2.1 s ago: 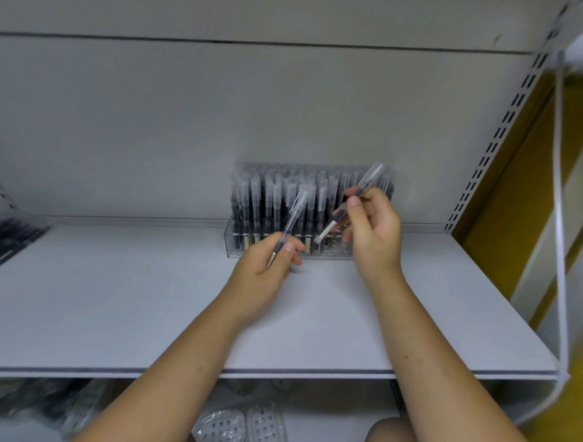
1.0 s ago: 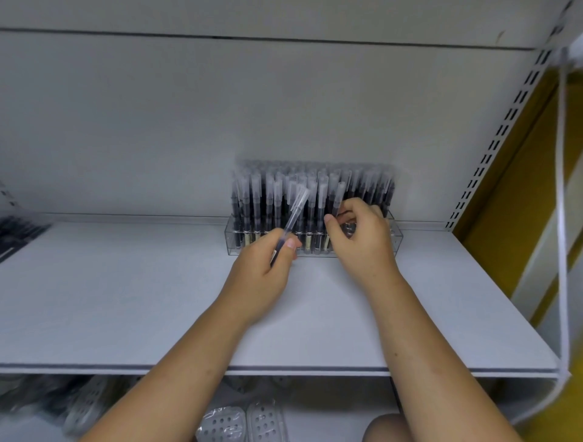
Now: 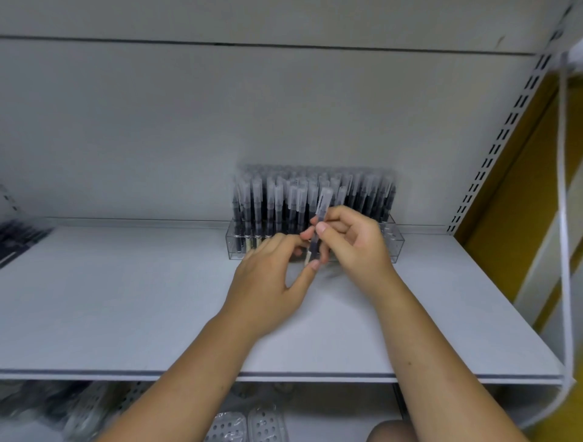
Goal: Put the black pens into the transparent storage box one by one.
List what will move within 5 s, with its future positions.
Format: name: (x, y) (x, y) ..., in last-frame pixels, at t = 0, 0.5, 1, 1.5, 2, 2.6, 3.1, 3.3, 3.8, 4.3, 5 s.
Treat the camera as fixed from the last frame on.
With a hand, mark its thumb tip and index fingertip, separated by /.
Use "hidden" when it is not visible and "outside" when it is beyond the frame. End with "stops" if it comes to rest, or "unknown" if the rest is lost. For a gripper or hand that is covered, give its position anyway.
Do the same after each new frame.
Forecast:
black pen with clear cap: (318, 228) (370, 194) (349, 200) (348, 204) hidden hidden hidden hidden hidden hidden hidden
bunch of black pens: hidden hidden hidden hidden hidden hidden hidden (16, 245) (11, 246) (18, 241) (134, 218)
left hand: (314, 261)/(309, 250) (320, 265)/(310, 245) (318, 264)/(309, 247) (318, 264)/(308, 248) (299, 245)/(288, 224) (23, 249)/(5, 224) (11, 245)/outside (5, 243)/outside outside outside (132, 230)/(150, 233)
right hand: (319, 225)/(317, 228) (376, 194)/(372, 188) (350, 201)/(346, 196) (346, 211)/(342, 206) (351, 194)/(355, 172) (81, 244)/(86, 217) (41, 260)/(44, 240) (49, 258)/(50, 239) (65, 254)/(64, 251) (71, 249)/(67, 254) (165, 228)/(159, 236)

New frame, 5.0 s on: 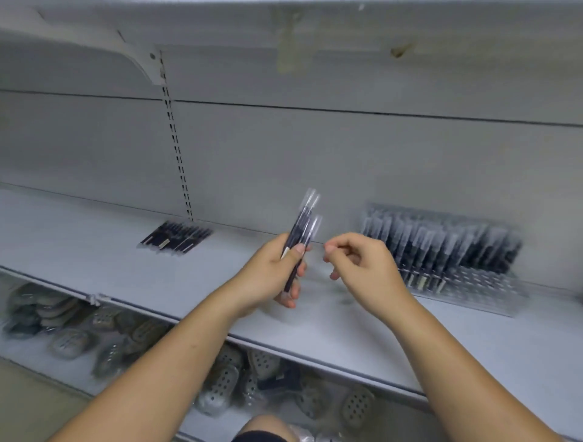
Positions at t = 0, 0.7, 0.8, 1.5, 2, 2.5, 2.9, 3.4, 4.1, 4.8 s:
bunch of black pens: (299, 235) (450, 263) (443, 261) (425, 262) (425, 260) (427, 264) stops
black pen with clear cap: hidden (482, 271) (501, 265) (490, 245) (470, 256) (475, 261) hidden hidden hidden hidden
black pen with clear cap: hidden hidden hidden hidden hidden (442, 270) (451, 270) (503, 260) (493, 256) (464, 261)
left hand: (301, 244)/(310, 248) (457, 281)/(466, 285) (448, 279)/(459, 283) (429, 279)/(444, 280) (429, 279)/(440, 284) (428, 283)/(442, 287) (433, 283)/(444, 294) (428, 284)/(443, 288) (431, 285)/(443, 294) (433, 283)/(446, 293)
right hand: (328, 247)/(325, 252) (481, 273)/(481, 274) (502, 265)/(497, 264) (490, 249)/(489, 244) (469, 259)/(467, 257) (492, 260)/(490, 257) (453, 268)/(453, 277) (516, 254)/(505, 254) (498, 254)/(492, 253) (464, 261)/(466, 264)

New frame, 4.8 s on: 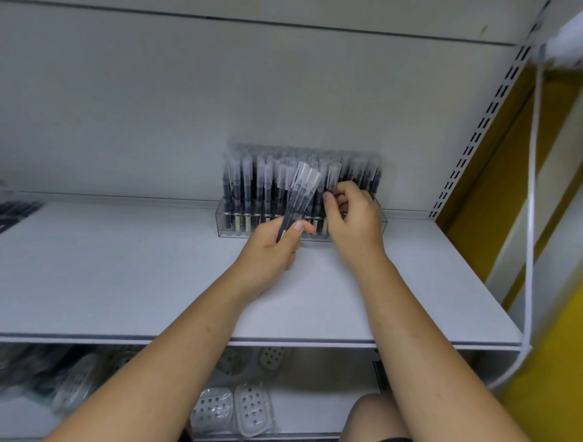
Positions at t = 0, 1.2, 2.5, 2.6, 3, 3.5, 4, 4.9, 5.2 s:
black pen with clear cap: hidden (375, 181) (346, 184) (346, 185) (344, 190) hidden hidden hidden hidden
black pen with clear cap: hidden hidden hidden hidden (301, 206) (307, 204) (343, 190) stops
left hand: (297, 222)/(311, 230) (295, 222)/(307, 232) (299, 221)/(294, 237) (297, 220)/(296, 235) (294, 219)/(302, 231) (298, 221)/(306, 230) (298, 224)/(310, 231) (294, 221)/(306, 222) (296, 222)/(307, 225)
right hand: (327, 194)/(331, 198) (381, 174)/(374, 174) (343, 182)/(337, 189) (345, 181)/(341, 190) (337, 188)/(333, 192) (337, 191)/(332, 193) (350, 182)/(346, 182) (339, 187)/(340, 187) (345, 189)/(350, 185)

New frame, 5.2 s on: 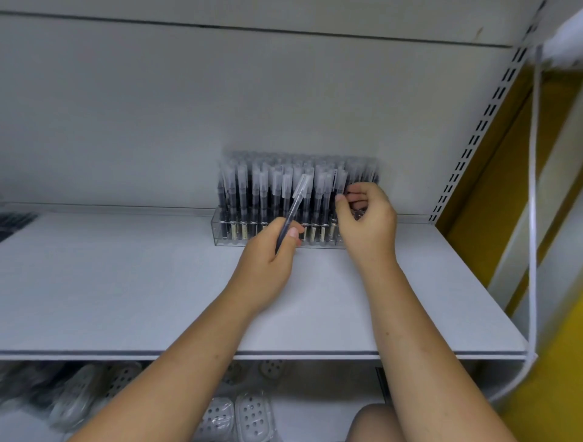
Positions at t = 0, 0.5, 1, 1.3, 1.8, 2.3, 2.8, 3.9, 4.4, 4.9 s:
black pen with clear cap: (292, 213) (301, 216) (325, 203) (366, 184) (345, 195) (346, 197) hidden hidden hidden hidden
bunch of black pens: hidden hidden hidden hidden hidden hidden hidden outside outside (35, 231)
left hand: (292, 230)/(304, 233) (301, 233)/(302, 244) (318, 247)/(312, 237) (323, 253)/(312, 233) (321, 251)/(310, 232) (321, 250)/(310, 232) (254, 229)/(242, 206) (14, 242)/outside outside outside
right hand: (342, 195)/(347, 191) (312, 212)/(310, 213) (329, 199)/(326, 199) (371, 184)/(369, 178) (345, 195)/(345, 193) (345, 195)/(351, 190) (308, 177)/(315, 163) (23, 246)/(28, 231) (37, 237)/(37, 230) (46, 238)/(47, 244)

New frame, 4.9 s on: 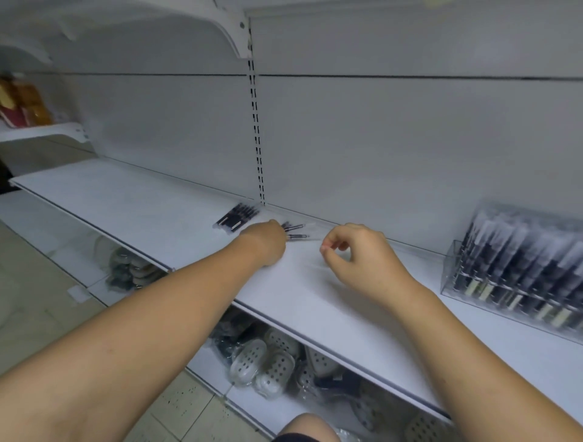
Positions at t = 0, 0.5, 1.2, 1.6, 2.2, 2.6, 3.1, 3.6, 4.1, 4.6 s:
bunch of black pens: (288, 231) (355, 236) outside outside outside outside outside outside outside outside
left hand: (264, 243)/(263, 236) (354, 249)/(352, 254) outside outside outside outside outside outside outside outside
right hand: (325, 248)/(324, 253) (429, 281)/(427, 292) outside outside outside outside outside outside outside outside

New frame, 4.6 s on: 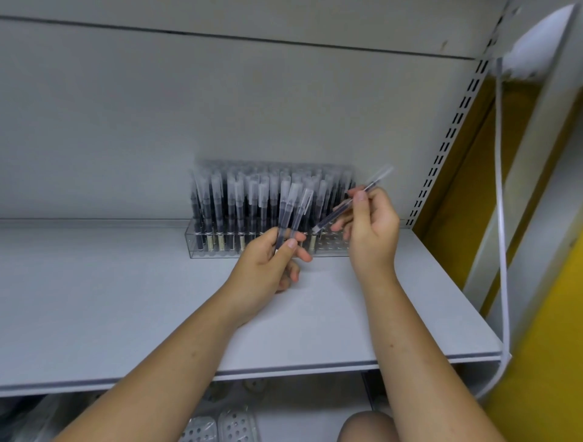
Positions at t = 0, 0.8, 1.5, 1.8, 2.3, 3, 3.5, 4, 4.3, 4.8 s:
black pen with clear cap: (352, 200) (331, 201) (328, 208) hidden hidden hidden hidden hidden hidden hidden
black pen with clear cap: hidden (300, 222) (302, 223) (304, 224) (309, 219) (354, 197) (337, 205) (333, 208) (327, 213) hidden
left hand: (291, 241)/(300, 241) (292, 242)/(301, 242) (292, 243)/(302, 242) (291, 243)/(303, 247) (293, 243)/(302, 249) (289, 241)/(304, 242) (291, 243)/(305, 244) (288, 245)/(308, 240) (292, 245)/(309, 241) (298, 242)/(313, 247)
right hand: (360, 193)/(349, 199) (330, 204)/(333, 211) (327, 208)/(328, 211) (332, 204)/(328, 211) (309, 221)/(311, 226) (359, 195)/(357, 194) (335, 206)/(335, 207) (331, 209)/(331, 211) (327, 211)/(335, 210) (309, 223)/(308, 225)

